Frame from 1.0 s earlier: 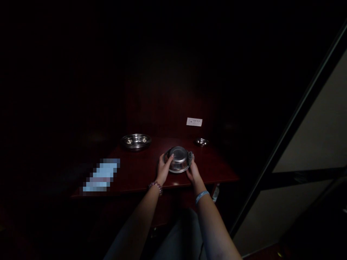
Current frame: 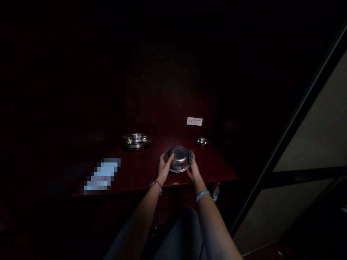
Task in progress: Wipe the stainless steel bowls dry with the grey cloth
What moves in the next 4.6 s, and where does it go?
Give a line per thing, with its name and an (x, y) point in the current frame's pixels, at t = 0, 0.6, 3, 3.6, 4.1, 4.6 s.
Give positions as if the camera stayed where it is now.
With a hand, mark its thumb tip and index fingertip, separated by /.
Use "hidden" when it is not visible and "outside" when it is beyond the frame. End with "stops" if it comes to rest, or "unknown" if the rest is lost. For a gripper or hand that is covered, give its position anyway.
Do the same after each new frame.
grey cloth: (191, 157) (191, 157) (190, 155) (186, 154) (186, 153) (183, 149)
left hand: (173, 155)/(169, 153) (173, 156)/(169, 153) (164, 156)/(167, 159) stops
right hand: (193, 154)/(185, 152) (193, 155)/(185, 152) (192, 155)/(192, 152) (189, 155)/(188, 153) (191, 156)/(189, 155) (181, 149)/(182, 150)

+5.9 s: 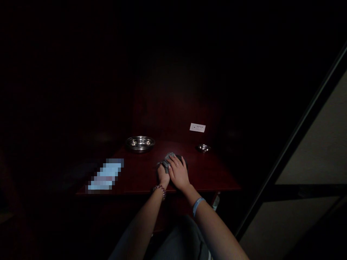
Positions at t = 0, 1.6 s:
grey cloth: (169, 160) (178, 159)
right hand: (170, 167)/(166, 160) (178, 159)/(178, 153)

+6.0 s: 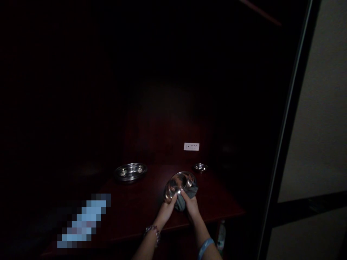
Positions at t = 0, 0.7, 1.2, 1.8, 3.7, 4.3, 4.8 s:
stainless steel bowl: (181, 188) (181, 186) (177, 185) (174, 185) (171, 188) (172, 189) (175, 191)
grey cloth: (185, 197) (187, 196) (184, 196) (180, 199) (181, 196) (197, 189) (179, 203)
left hand: (177, 196)/(176, 192) (176, 193)/(176, 191) (175, 196)/(175, 191) (168, 195)/(169, 192) unknown
right hand: (183, 191)/(182, 187) (186, 188)/(185, 187) (183, 190)/(182, 187) (177, 196)/(177, 192) (179, 191)/(177, 195) (197, 189)/(197, 187) (183, 208)/(173, 198)

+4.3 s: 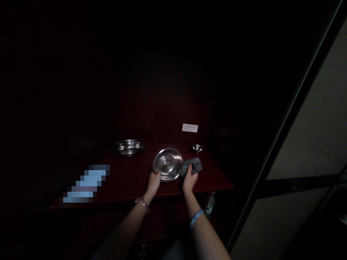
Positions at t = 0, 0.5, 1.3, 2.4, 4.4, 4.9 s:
grey cloth: (192, 166) (174, 177) (173, 180) (179, 174) hidden (177, 167)
left hand: (161, 171)/(163, 170) (164, 171)/(165, 167) (170, 171)/(165, 163) (172, 170)/(165, 162) (166, 169)/(167, 166) (167, 168)/(167, 165)
right hand: (192, 166)/(192, 165) (178, 181)/(170, 172) (171, 189)/(170, 177) (175, 181)/(173, 173) unknown

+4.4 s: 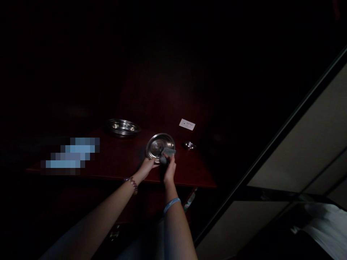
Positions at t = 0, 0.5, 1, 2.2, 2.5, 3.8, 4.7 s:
stainless steel bowl: (160, 148) (164, 151) (166, 153) (166, 148) (165, 148) (165, 151) (167, 150)

